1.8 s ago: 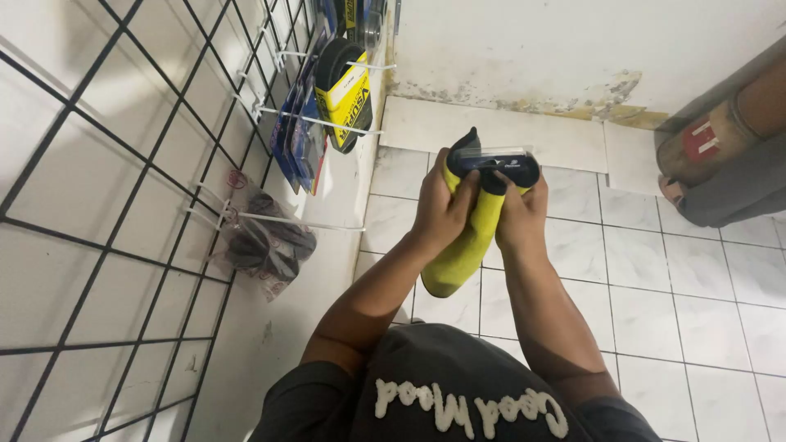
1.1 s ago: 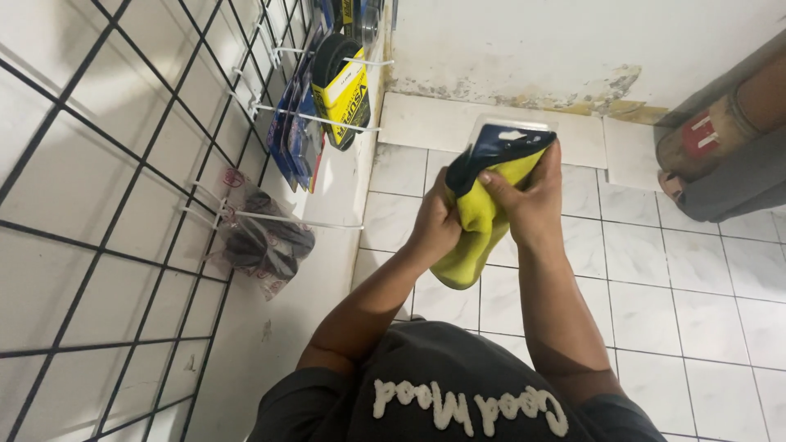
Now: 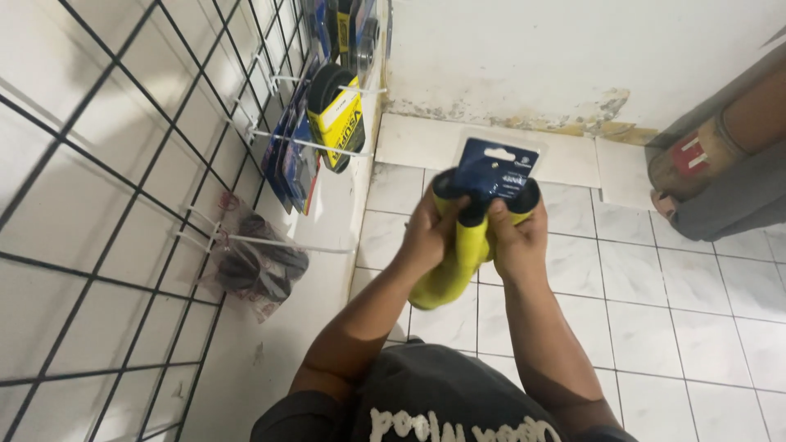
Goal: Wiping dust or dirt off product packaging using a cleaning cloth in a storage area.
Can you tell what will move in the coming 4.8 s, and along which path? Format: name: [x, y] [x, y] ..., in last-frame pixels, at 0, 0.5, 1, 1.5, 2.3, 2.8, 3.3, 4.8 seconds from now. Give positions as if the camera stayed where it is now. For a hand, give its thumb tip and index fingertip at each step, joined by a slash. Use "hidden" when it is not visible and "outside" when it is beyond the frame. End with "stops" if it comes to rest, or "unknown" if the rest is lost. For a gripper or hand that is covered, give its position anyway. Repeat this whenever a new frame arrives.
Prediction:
blue light bulb blister pack: [493, 178] [496, 175] [500, 178] [482, 171] [478, 188] [493, 188] [488, 190] [473, 177]
yellow and dark grey cleaning cloth: [464, 243] [471, 235] [480, 245] [462, 237] [462, 253] [458, 246] [470, 249] [468, 233]
left hand: [469, 199]/[466, 186] [470, 218]/[469, 198] [477, 224]/[474, 205] [466, 196]/[461, 182] [477, 236]/[469, 210] [459, 188]/[465, 206] [464, 223]/[467, 209] [449, 207]/[446, 191]
right hand: [494, 198]/[503, 188] [469, 202]/[507, 171] [521, 174]/[509, 182] [473, 199]/[488, 185] [491, 202]/[493, 195] [481, 204]/[493, 192] [494, 197]/[500, 186] [487, 194]/[483, 189]

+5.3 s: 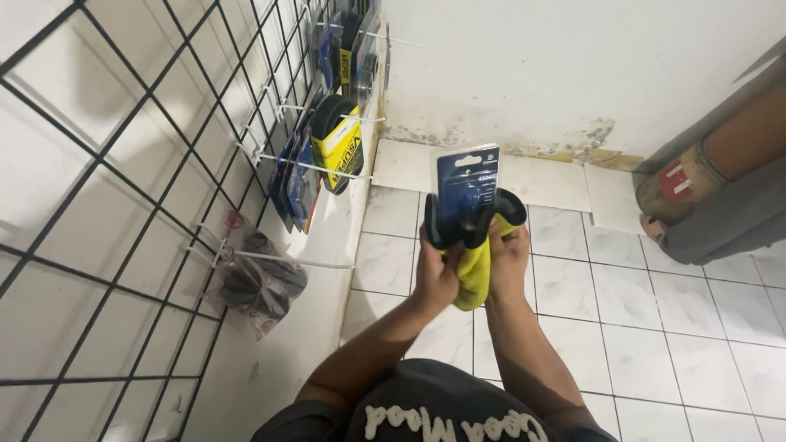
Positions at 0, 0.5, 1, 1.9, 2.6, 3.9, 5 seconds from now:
blue light bulb blister pack: [467, 193] [469, 200] [467, 201] [466, 202] [469, 208] [468, 214] [468, 193]
yellow and dark grey cleaning cloth: [474, 253] [461, 268] [461, 271] [458, 273] [448, 272] [454, 274] [449, 269]
left hand: [464, 244]/[448, 217] [462, 242]/[453, 233] [460, 236]/[452, 232] [457, 240]/[451, 232] [461, 229]/[450, 228] [471, 247]/[457, 234] [435, 215]/[446, 221]
right hand: [490, 218]/[488, 217] [482, 234]/[481, 220] [479, 235]/[478, 222] [465, 238]/[475, 225] [461, 244]/[470, 230] [462, 249]/[476, 233] [481, 222]/[470, 217]

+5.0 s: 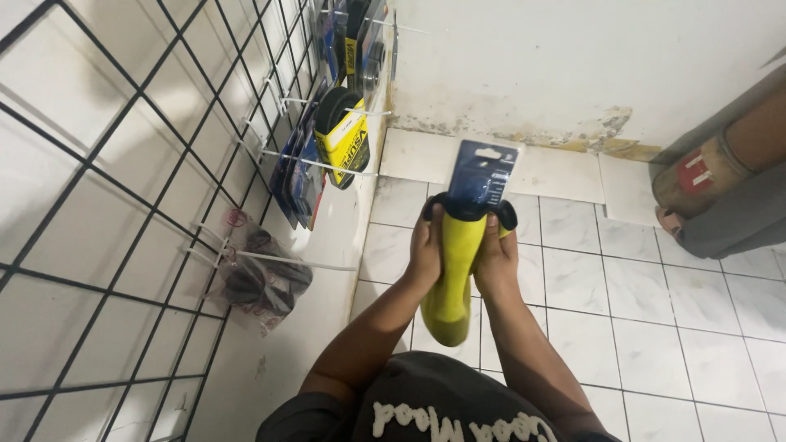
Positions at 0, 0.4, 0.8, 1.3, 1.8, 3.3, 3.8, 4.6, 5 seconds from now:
left hand: [444, 207]/[455, 213] [464, 219]/[467, 218] [470, 212]/[459, 206] [469, 220]/[460, 206] [464, 223]/[458, 215] [466, 226]/[455, 207] stops
right hand: [492, 214]/[480, 208] [496, 212]/[486, 203] [482, 215]/[475, 208] [475, 217]/[483, 210] [483, 219]/[485, 216] stops

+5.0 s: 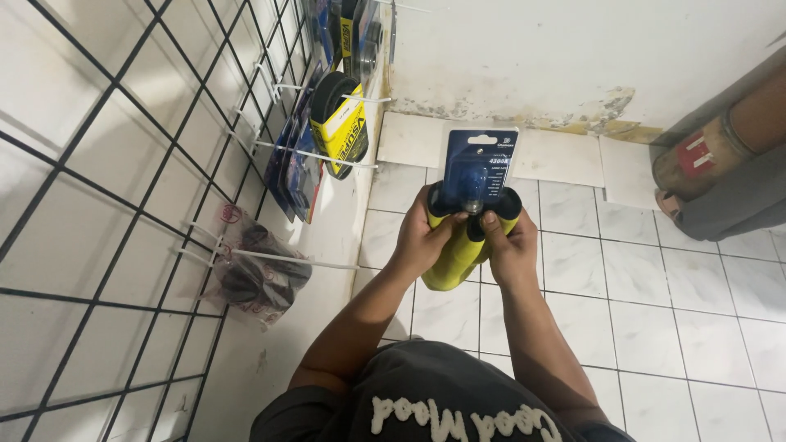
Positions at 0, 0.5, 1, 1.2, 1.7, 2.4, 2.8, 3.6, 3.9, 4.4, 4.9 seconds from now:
blue light bulb blister pack: [476, 172] [478, 170] [479, 168] [480, 169] [478, 173] [480, 172] [493, 172] [512, 167] [527, 166] [503, 176] [493, 178]
yellow and dark grey cleaning cloth: [461, 243] [460, 245] [461, 241] [461, 244] [459, 242] [462, 242] [466, 241] [471, 245] [468, 250] [462, 267] [467, 260]
left hand: [468, 217]/[455, 198] [461, 216]/[455, 193] [465, 217]/[456, 195] [465, 215]/[457, 196] [465, 217]/[449, 210] [468, 217]/[448, 213] [468, 220]/[456, 215] [471, 230]/[462, 222] [450, 227]/[430, 172] [472, 230]/[458, 183] [461, 226]/[448, 182]
right hand: [481, 210]/[480, 210] [485, 210]/[479, 210] [476, 215]/[481, 216] [476, 212]/[479, 214] [475, 213]/[478, 214] [475, 213]/[479, 212] [482, 208]/[487, 204] [499, 211]/[514, 199] [506, 214]/[529, 199] [484, 228]/[513, 207] [487, 229]/[515, 215]

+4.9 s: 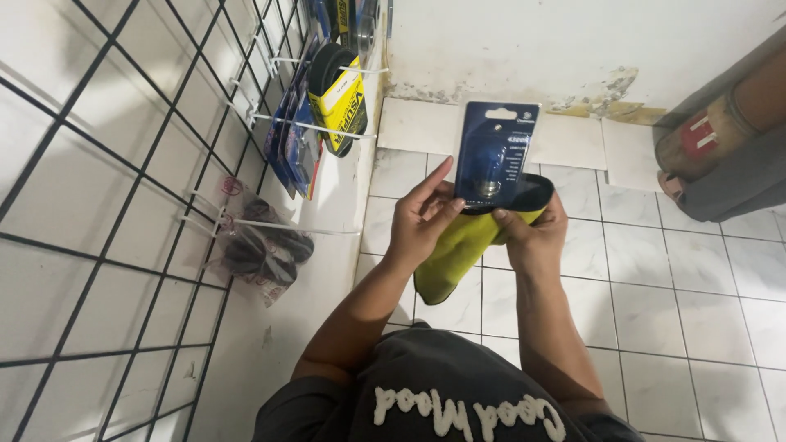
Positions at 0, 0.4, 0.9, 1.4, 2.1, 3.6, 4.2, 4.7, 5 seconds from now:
right hand: [490, 207]/[518, 192] [519, 197]/[532, 185] [493, 203]/[525, 179] [497, 199]/[510, 184] [478, 208]/[506, 178] [511, 189]/[503, 193] [483, 199]/[506, 177] [471, 206]/[513, 174] [474, 205]/[506, 178]

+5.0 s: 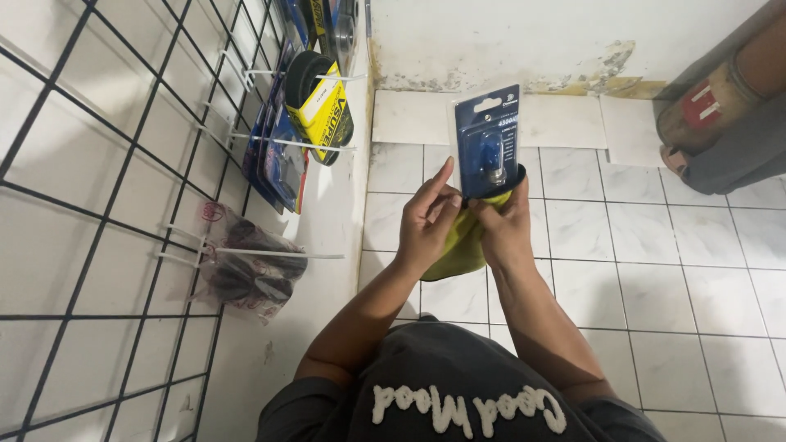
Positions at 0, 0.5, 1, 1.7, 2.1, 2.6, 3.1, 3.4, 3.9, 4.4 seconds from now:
blue light bulb blister pack: [488, 141] [477, 135] [461, 138] [468, 149] [485, 168] [479, 173] [466, 155] [470, 164] [475, 178] [464, 159]
yellow and dark grey cleaning cloth: [467, 236] [459, 237] [457, 237] [457, 240] [473, 242] [481, 248] [447, 246] [452, 243] [477, 243] [450, 249]
left hand: [459, 200]/[449, 160] [441, 189]/[431, 146] [447, 187]/[415, 144] [450, 196]/[420, 148] [464, 209]/[438, 155] [456, 211]/[432, 164] [443, 198]/[421, 151] [448, 204]/[425, 155] [450, 216]/[433, 167] [440, 200]/[417, 157]
right hand: [465, 203]/[496, 173] [487, 191]/[486, 196] [479, 200]/[470, 216] [484, 192]/[479, 191] [516, 169]/[512, 168] [511, 166]/[505, 172] [471, 208]/[475, 208] [479, 199]/[482, 199] [525, 159]/[522, 159] [460, 208]/[468, 205]

